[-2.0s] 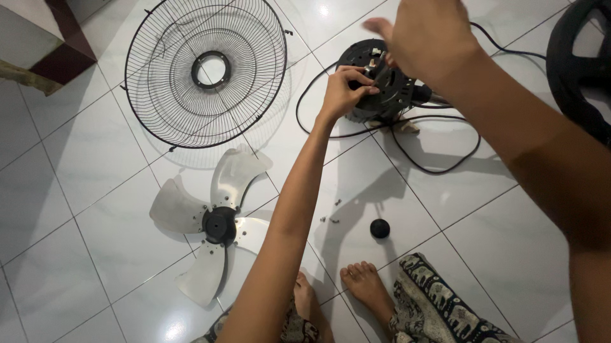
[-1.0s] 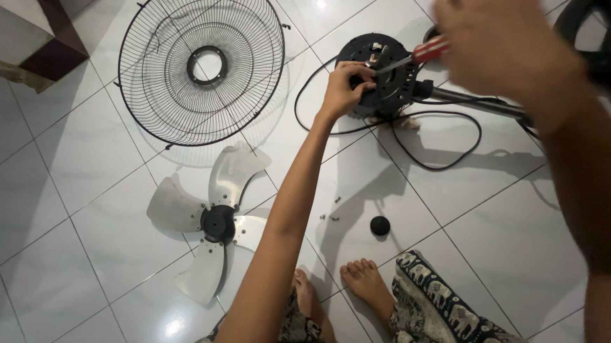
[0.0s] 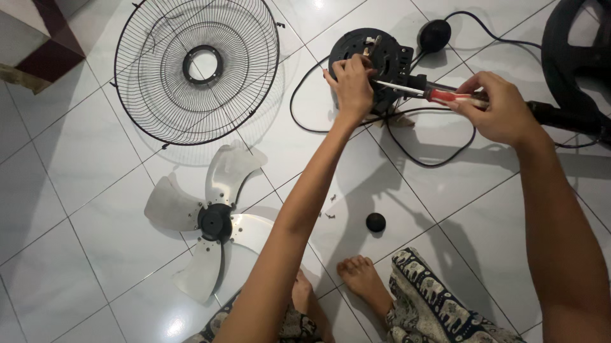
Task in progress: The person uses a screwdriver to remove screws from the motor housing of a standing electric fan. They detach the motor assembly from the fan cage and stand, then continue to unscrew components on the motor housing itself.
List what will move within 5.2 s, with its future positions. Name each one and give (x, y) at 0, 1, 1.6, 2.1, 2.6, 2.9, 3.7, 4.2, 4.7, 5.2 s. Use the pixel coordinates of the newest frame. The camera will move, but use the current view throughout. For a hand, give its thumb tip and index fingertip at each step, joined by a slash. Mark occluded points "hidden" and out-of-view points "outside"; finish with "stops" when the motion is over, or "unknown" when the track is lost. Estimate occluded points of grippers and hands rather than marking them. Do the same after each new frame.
red and white screwdriver: (441, 96) (431, 77) (381, 28) (369, 24) (363, 25) (366, 19) (351, 7) (355, 13) (360, 25) (362, 36)
small metal screw: (350, 120) (333, 190) stops
left hand: (371, 69)/(368, 63) (339, 89)/(324, 71) (360, 78)/(343, 46) (362, 77)/(344, 46) (364, 78)/(346, 45) (361, 62)/(348, 24) (357, 35)/(348, 37) (364, 39)/(349, 37) (356, 50)/(354, 49) (345, 65)/(354, 53)
right hand: (455, 108)/(465, 97) (449, 80)/(460, 71) (391, 21)/(400, 11) (388, 21)/(382, 15) (358, 23)/(371, 2) (344, 264)/(340, 255) (368, 8)/(367, 2) (359, 12)/(361, 5) (356, 13)/(362, 4) (357, 18)/(384, 13)

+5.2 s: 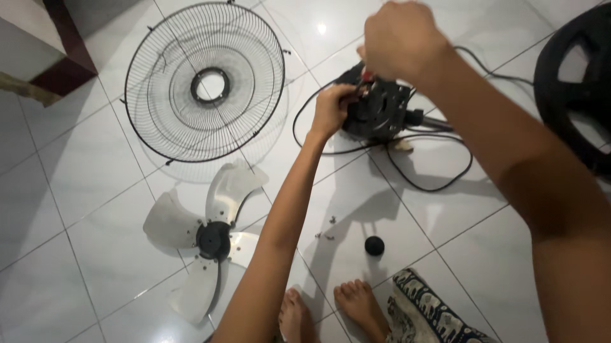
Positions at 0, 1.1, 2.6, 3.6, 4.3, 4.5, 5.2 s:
red and white screwdriver: (368, 75) (365, 97) (419, 103) (413, 110) (409, 152) (410, 150) (462, 173)
black fan motor housing on stand: (374, 107) (373, 116) (366, 102) (362, 107) (353, 153) (356, 157) (359, 157)
small metal screw: hidden hidden (315, 163) (326, 194) hidden hidden hidden
left hand: (349, 99)/(359, 88) (352, 105)/(355, 97) (318, 162)/(316, 163) (354, 108)/(330, 91) (350, 156)/(321, 140) (353, 161)/(322, 136) (374, 190)/(374, 183)
right hand: (363, 60)/(388, 57) (372, 82)/(369, 59) (414, 115)/(423, 111) (409, 133)/(421, 118) (403, 172)/(415, 160) (403, 171)/(418, 157) (467, 174)/(484, 154)

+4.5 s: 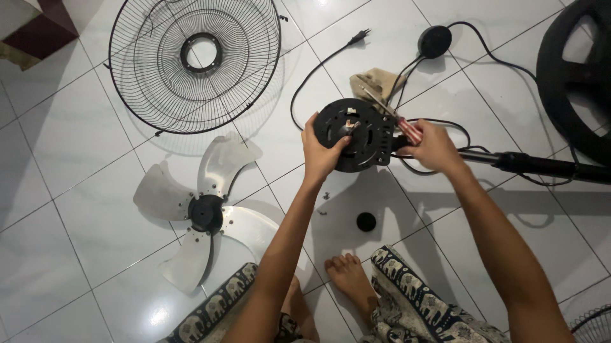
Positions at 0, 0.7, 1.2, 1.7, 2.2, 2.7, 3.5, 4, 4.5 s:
red and white screwdriver: (407, 129) (460, 159) (445, 152) (443, 152) (442, 154) (436, 154) (438, 154) (435, 157) (404, 188)
left hand: (348, 140)/(316, 112) (368, 172)/(369, 165) (375, 171)/(373, 163) stops
right hand: (398, 150)/(415, 136) (465, 160)/(485, 140) (450, 147)/(476, 135) (447, 145)/(473, 135) (445, 150)/(469, 136) (438, 147)/(462, 134) (441, 148)/(466, 134) (431, 157)/(452, 142) (393, 210)/(405, 194)

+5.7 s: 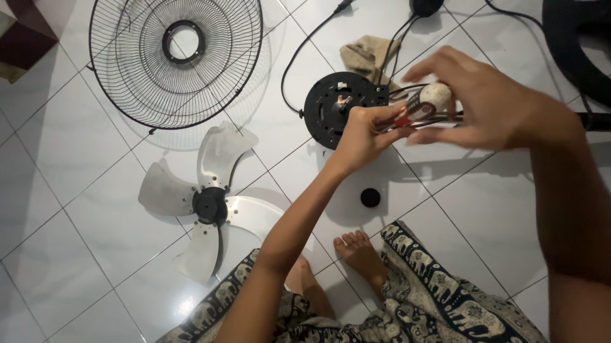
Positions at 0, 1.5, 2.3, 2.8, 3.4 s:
red and white screwdriver: (411, 112) (416, 113) (410, 107) (406, 109) (410, 95)
left hand: (411, 129)/(411, 110) (405, 128)/(410, 112) (398, 123)/(409, 113) (377, 145)/(383, 123) (375, 135)/(373, 128)
right hand: (409, 136)/(412, 87) (428, 129)/(395, 95) (402, 127)/(412, 90) (411, 124)/(401, 86) (391, 114)/(420, 58)

